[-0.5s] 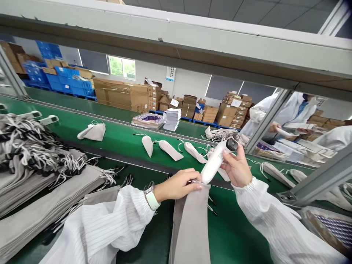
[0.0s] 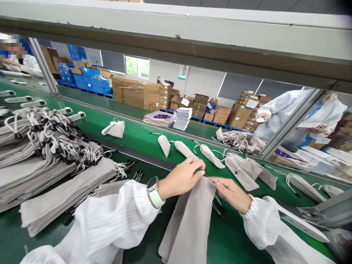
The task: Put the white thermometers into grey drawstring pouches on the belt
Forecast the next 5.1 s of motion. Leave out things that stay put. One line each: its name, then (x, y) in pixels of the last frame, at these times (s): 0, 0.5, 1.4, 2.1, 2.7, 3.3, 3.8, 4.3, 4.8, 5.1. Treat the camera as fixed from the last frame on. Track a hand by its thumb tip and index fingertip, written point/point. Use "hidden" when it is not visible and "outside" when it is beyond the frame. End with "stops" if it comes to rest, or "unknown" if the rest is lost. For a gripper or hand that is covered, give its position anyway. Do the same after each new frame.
grey drawstring pouch: (194, 224) (224, 228) hidden hidden hidden hidden hidden hidden hidden hidden
white thermometer: hidden hidden (259, 221) (257, 220) (226, 173) hidden hidden hidden hidden hidden
grey drawstring pouch: hidden (195, 232) (195, 232) (207, 247) (216, 240) (239, 229) (232, 163) (241, 171) stops
white thermometer: (303, 226) (303, 226) (303, 226) (303, 226) (303, 226) (303, 226) (303, 226) (303, 208) (304, 181) (258, 172)
grey drawstring pouch: hidden hidden hidden hidden hidden (235, 243) (235, 243) (235, 243) (223, 241) (228, 243)
left hand: (206, 180)/(203, 177) (213, 184)/(206, 200) (196, 191)/(194, 193) (217, 200)/(213, 205) (212, 186)/(213, 190) (216, 183)/(211, 196) (207, 195)/(201, 190) (199, 192)/(202, 189) (210, 191)/(210, 193) (222, 194)/(222, 202)

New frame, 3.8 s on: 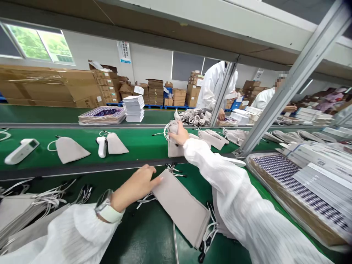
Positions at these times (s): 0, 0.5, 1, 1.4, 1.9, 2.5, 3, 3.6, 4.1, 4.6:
white thermometer: (235, 162) (227, 152) (215, 136) (172, 143) (188, 136) (177, 141) hidden hidden hidden hidden
grey drawstring pouch: (181, 206) (181, 206) (170, 210) (167, 211) (169, 209) (167, 207) (129, 209) (159, 190) (202, 130) (208, 141)
left hand: (164, 177)/(160, 174) (160, 177)/(164, 173) (164, 173)/(165, 174) (169, 171)/(172, 177) (170, 175)/(169, 183) (166, 170)/(169, 175) (149, 152)/(152, 155) (150, 160)/(143, 172) (170, 178)/(173, 165) (157, 171)/(161, 169)
right hand: (168, 135)/(174, 124) (207, 156)/(210, 147) (227, 111)/(211, 114) (191, 114)/(179, 122) (183, 134)/(185, 125) (178, 133)/(183, 125) (156, 146)/(155, 155) (175, 138)/(172, 140) (198, 122)/(204, 113) (177, 141)/(178, 139)

